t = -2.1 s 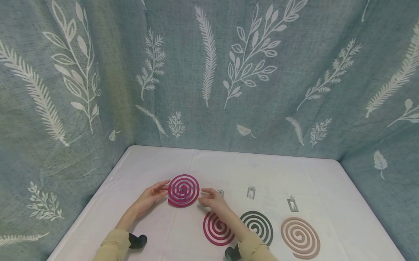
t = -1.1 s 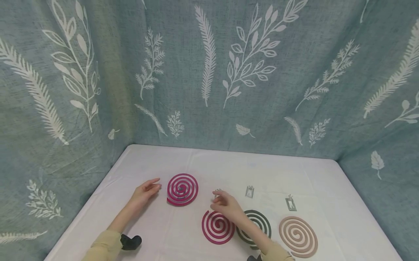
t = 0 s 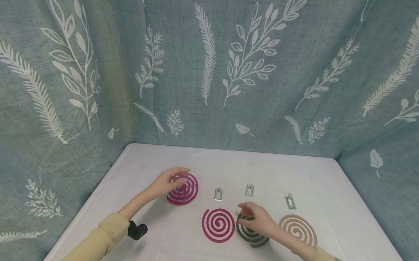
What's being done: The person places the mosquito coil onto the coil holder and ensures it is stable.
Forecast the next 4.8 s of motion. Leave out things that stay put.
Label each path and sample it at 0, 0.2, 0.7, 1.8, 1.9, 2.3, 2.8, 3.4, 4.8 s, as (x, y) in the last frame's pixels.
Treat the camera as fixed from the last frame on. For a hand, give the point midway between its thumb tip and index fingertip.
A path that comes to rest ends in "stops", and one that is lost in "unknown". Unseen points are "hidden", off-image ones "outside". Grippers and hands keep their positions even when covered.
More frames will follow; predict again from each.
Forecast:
magenta spiral mosquito coil: (218, 225) (218, 225) (218, 225) (218, 222) (217, 222) (217, 221) (217, 220) (219, 207) (222, 167)
left hand: (180, 175) (189, 181) (202, 204) (203, 216) (203, 216) (202, 216) (201, 215) (203, 203) (199, 167)
right hand: (229, 210) (229, 215) (225, 222) (222, 220) (222, 220) (220, 221) (219, 217) (222, 203) (229, 167)

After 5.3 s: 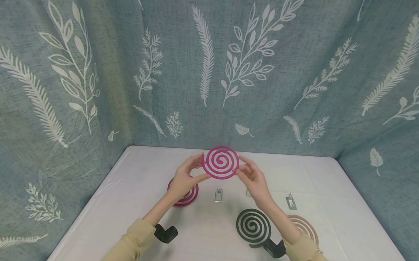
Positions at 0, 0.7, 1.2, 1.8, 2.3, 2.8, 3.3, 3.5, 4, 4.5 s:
magenta spiral mosquito coil: (221, 162) (221, 163) (222, 172) (222, 178) (221, 184) (221, 188) stops
left hand: (198, 164) (200, 165) (201, 173) (202, 179) (202, 185) (202, 189) stops
right hand: (228, 163) (225, 166) (226, 173) (225, 179) (225, 184) (224, 188) stops

